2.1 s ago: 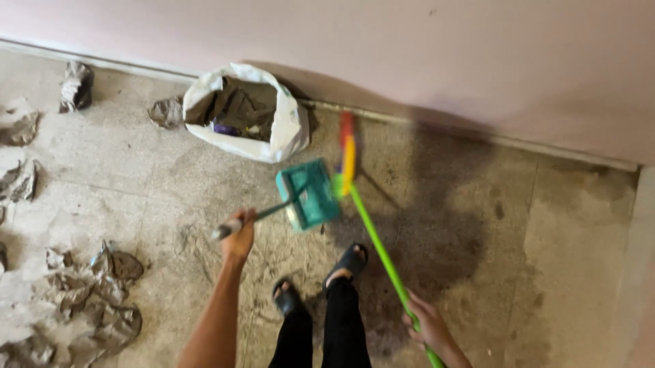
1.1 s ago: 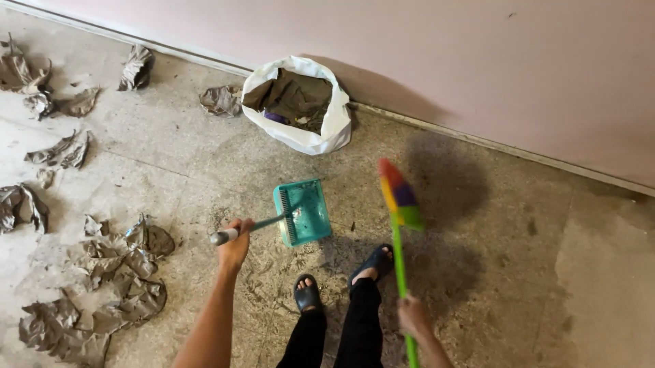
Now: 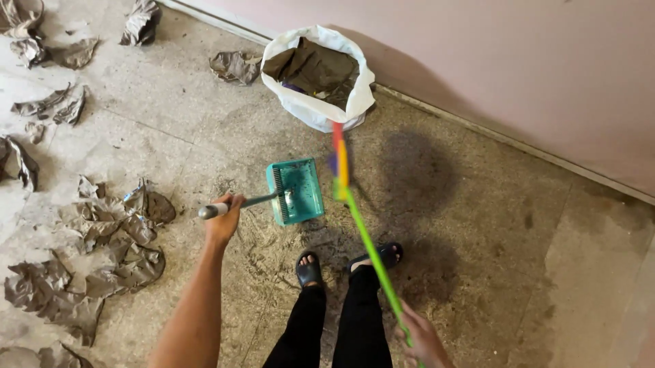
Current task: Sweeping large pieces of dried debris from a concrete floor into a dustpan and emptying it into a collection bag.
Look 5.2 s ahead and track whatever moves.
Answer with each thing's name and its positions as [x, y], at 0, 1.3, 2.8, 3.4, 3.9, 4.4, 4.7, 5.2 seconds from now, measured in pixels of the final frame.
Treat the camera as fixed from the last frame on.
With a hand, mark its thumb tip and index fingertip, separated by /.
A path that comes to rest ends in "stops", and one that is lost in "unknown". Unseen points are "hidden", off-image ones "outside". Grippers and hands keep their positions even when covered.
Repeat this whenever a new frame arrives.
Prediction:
teal long-handled dustpan: [297, 191] [288, 191] outside outside [301, 5] [296, 3] outside outside
multicolored broom with green handle: [342, 169] [297, 175] hidden hidden hidden outside outside outside
left hand: [241, 196]/[243, 207] [242, 195]/[238, 210] outside [378, 136]/[372, 137] [390, 156]/[379, 155] [386, 169]/[378, 168] [396, 167]/[389, 164] [395, 161]/[386, 162]
right hand: [401, 312]/[399, 300] [366, 313]/[365, 301] unknown

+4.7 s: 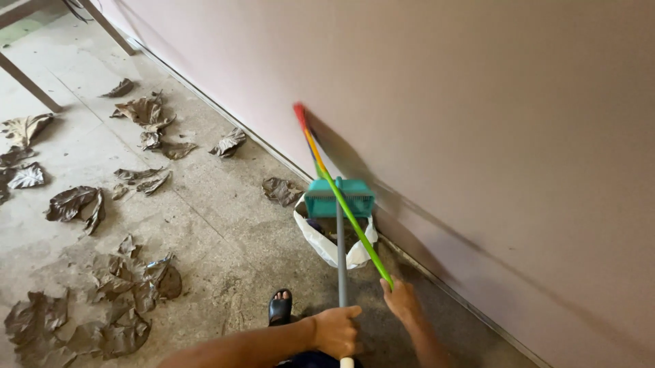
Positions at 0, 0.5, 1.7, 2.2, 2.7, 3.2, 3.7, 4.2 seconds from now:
teal long-handled dustpan: [339, 199] [336, 206] [320, 236] [196, 278] outside outside outside outside
multicolored broom with green handle: [314, 151] [316, 158] [311, 163] [265, 189] [221, 214] [193, 239] outside [145, 324]
rounded brown dried leaf: [169, 282] [169, 282] [169, 282] [169, 282] [169, 282] [169, 282] [118, 344] outside
left hand: [351, 352]/[347, 348] [353, 346]/[347, 344] [357, 365]/[350, 363] [275, 296]/[269, 310] outside outside outside outside
right hand: [384, 282]/[388, 286] [390, 293]/[396, 290] [390, 315]/[395, 304] unknown

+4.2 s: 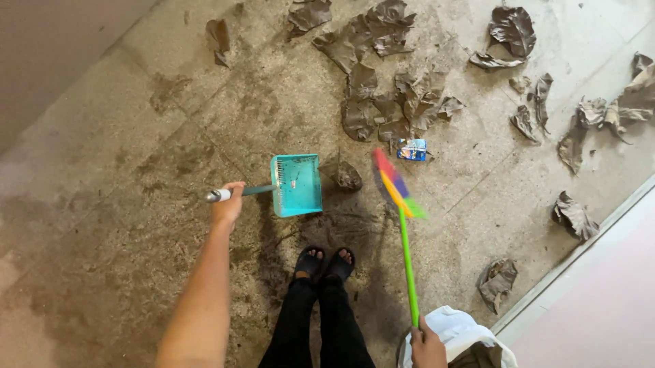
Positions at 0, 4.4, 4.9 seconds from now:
teal long-handled dustpan: [297, 185] outside outside
multicolored broom with green handle: [396, 192] outside outside
left hand: [238, 186]/[246, 186] outside outside
right hand: [414, 327]/[419, 316] outside outside

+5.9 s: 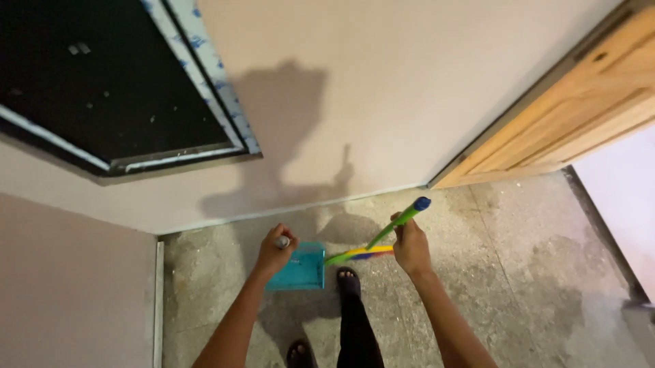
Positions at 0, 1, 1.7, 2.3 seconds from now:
teal long-handled dustpan: [299, 267] [311, 218] [290, 255] hidden
multicolored broom with green handle: [363, 252] [361, 195] [347, 242] hidden
left hand: [300, 240]/[292, 239] [303, 200]/[284, 193] outside outside
right hand: [398, 228]/[394, 221] [366, 170]/[374, 159] [310, 278]/[321, 284] outside

